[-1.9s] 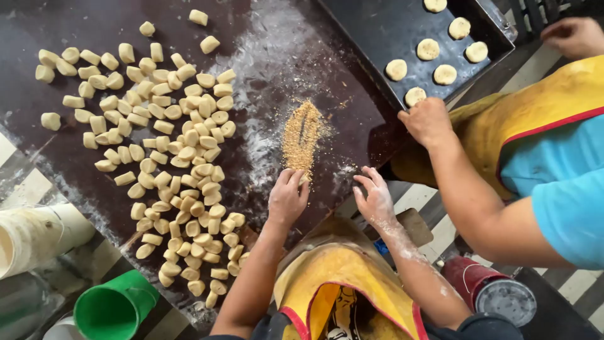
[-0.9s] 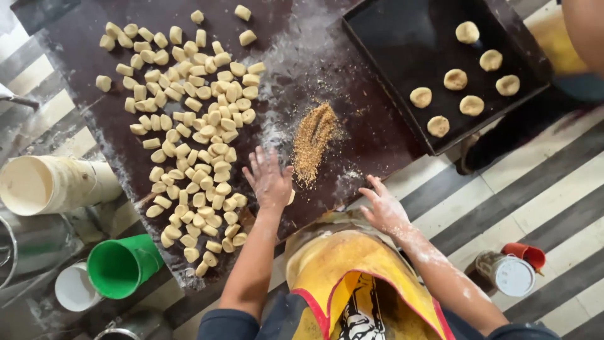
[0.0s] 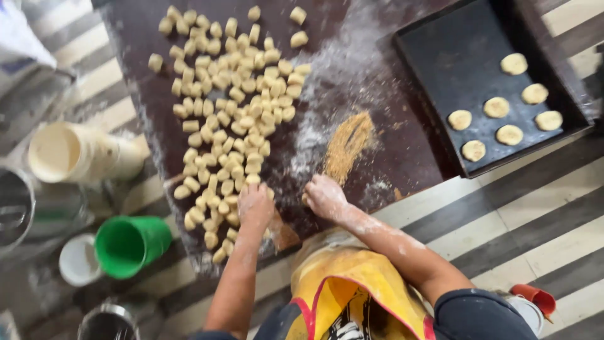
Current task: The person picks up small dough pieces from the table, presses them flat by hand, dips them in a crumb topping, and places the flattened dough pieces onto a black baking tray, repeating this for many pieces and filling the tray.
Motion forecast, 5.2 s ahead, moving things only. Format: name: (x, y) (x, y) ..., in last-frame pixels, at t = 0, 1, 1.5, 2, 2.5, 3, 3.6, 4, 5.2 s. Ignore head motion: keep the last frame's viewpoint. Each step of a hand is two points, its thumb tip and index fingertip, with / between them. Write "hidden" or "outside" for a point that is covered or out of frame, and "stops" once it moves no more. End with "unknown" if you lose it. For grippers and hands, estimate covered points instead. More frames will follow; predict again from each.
small dough piece: (307, 197) (353, 81) stops
small dough piece: (267, 194) (263, 200) (306, 215) (304, 200) (292, 209) (299, 208) (303, 213) (360, 154) (392, 191)
left hand: (270, 200)/(265, 187) (270, 200)/(265, 191) (312, 217)/(301, 207) (308, 204)/(301, 191) (300, 213)/(283, 197) (301, 178)/(281, 161) (309, 212)/(300, 214) (285, 191)/(280, 184) (366, 135)/(381, 115)
right hand: (306, 194)/(312, 192) (306, 190)/(298, 189) (314, 210)/(302, 220) (384, 194)/(385, 185) (376, 205)/(376, 194) (375, 209)/(374, 197) (341, 214)/(336, 207) (360, 148)/(356, 147) (394, 195)/(389, 187)

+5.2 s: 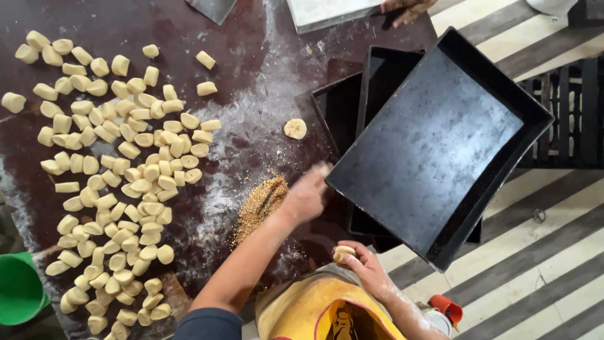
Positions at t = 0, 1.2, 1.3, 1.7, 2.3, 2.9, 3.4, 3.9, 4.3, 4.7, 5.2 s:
small dough piece: (343, 253) (314, 209) (315, 178) (328, 168) stops
small dough piece: hidden hidden hidden hidden (211, 278) (245, 253) (238, 262) (232, 270) (240, 250) (311, 152) (311, 152)
small dough piece: hidden hidden hidden hidden (180, 263) (354, 265) (344, 273) (331, 288) (331, 283) (324, 253) (263, 251)
left hand: (315, 190)/(330, 167) (294, 287)/(295, 279) (268, 296)/(272, 289) (194, 275)/(188, 255) (214, 285)/(200, 274) (249, 261)/(239, 249) (236, 242)/(213, 225) (219, 238)/(215, 227) (242, 255)/(234, 248) (292, 214)/(288, 193) (267, 257)/(260, 244)
right hand: (346, 256)/(340, 245) (317, 203)/(315, 202) (321, 182)/(318, 174) (229, 250)/(223, 244) (180, 272)/(176, 262) (352, 265)/(352, 254) (344, 271)/(341, 262) (334, 284)/(329, 274) (330, 283)/(328, 273) (324, 252)/(323, 240) (309, 249)/(309, 237)

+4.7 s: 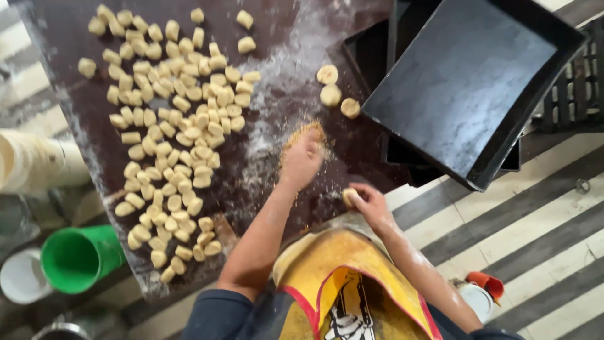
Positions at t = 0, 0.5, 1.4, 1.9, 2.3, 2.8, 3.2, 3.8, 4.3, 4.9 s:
small dough piece: (350, 196) (295, 188) (268, 210) (288, 199) (303, 190) (324, 54) stops
small dough piece: hidden hidden hidden hidden hidden hidden (209, 166) (254, 193) (270, 202) (271, 212)
left hand: (319, 151)/(314, 134) (297, 194)/(291, 181) (275, 180)/(256, 167) unknown
right hand: (350, 194)/(348, 186) (335, 188)/(335, 178) (342, 188)/(338, 181) (342, 191)/(343, 178) (345, 193)/(342, 187) (341, 194)/(338, 187) stops

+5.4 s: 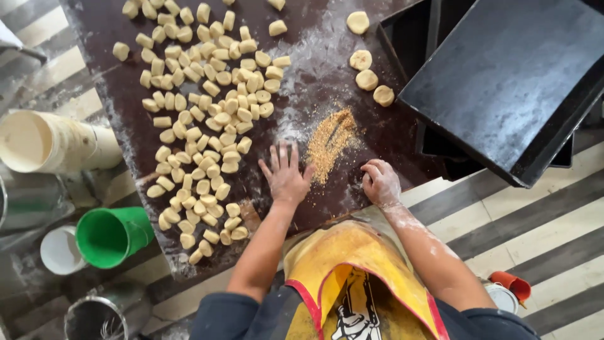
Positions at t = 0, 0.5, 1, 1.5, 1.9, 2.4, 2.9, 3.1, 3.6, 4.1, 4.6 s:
small dough piece: (296, 189) (297, 188) (307, 181) (328, 28) stops
small dough piece: (281, 61) (281, 61) (281, 61) (294, 61) (304, 162) (303, 173) (294, 189) (298, 189) (300, 187) (301, 185) (336, 47)
left hand: (307, 162)/(288, 144) (297, 184)/(289, 181) (309, 179)/(304, 175) (297, 63)/(292, 48) (304, 159)/(306, 150) (310, 175)/(303, 165) (305, 191)/(290, 179) (301, 169)/(282, 152) (310, 159)/(289, 139) (305, 185)/(298, 182) (311, 121)/(305, 107)

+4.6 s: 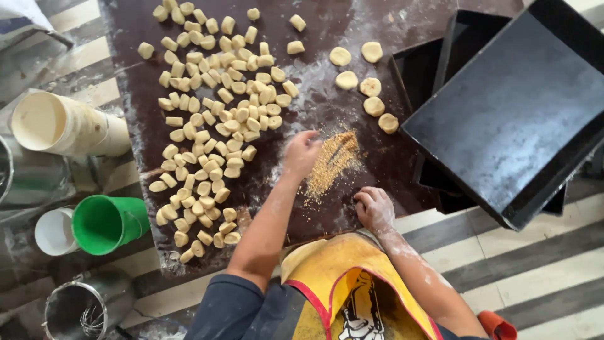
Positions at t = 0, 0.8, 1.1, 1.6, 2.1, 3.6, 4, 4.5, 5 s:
small dough piece: (275, 122) (289, 145) (296, 191) (302, 196) hidden (340, 90) stops
small dough piece: (291, 89) (291, 89) (291, 89) (291, 89) (291, 89) (301, 91) (320, 172) (295, 205) (297, 207)
left hand: (317, 142)/(313, 130) (293, 151)/(287, 137) (299, 198)/(295, 181) (308, 200)/(300, 187) (301, 175)/(284, 157) (302, 99)/(296, 86) (322, 175)/(315, 163) (302, 203)/(288, 191) (306, 175)/(286, 158)

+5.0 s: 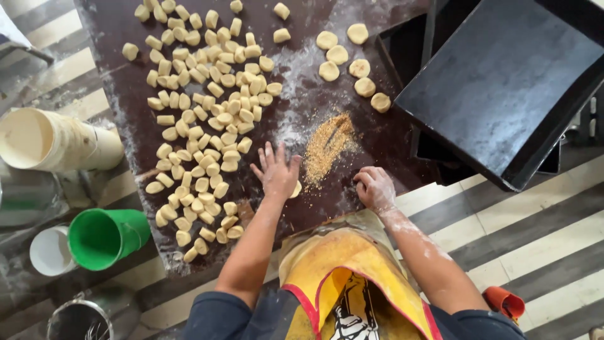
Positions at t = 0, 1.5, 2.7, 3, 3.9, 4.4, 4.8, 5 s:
small dough piece: (294, 189) (340, 34) stops
small dough piece: hidden (244, 202) (308, 178) (317, 175) (296, 194) (300, 176) (343, 89) (355, 71)
small dough piece: hidden hidden (358, 199) (372, 206) (371, 205) (370, 199) (370, 196) (360, 189)
left hand: (301, 156)/(280, 140) (258, 209)/(249, 203) (313, 183)/(304, 168) (321, 179)/(316, 166) (297, 162)/(278, 146) (303, 177)/(294, 176) (338, 139)/(332, 123) (360, 202)/(362, 178)
right hand: (362, 179)/(358, 176) (334, 93)/(335, 88) (357, 203)/(353, 192) (376, 207)/(373, 195) (375, 198)/(370, 193) (373, 192)/(368, 187) (374, 191)/(369, 184) (362, 190)/(362, 178)

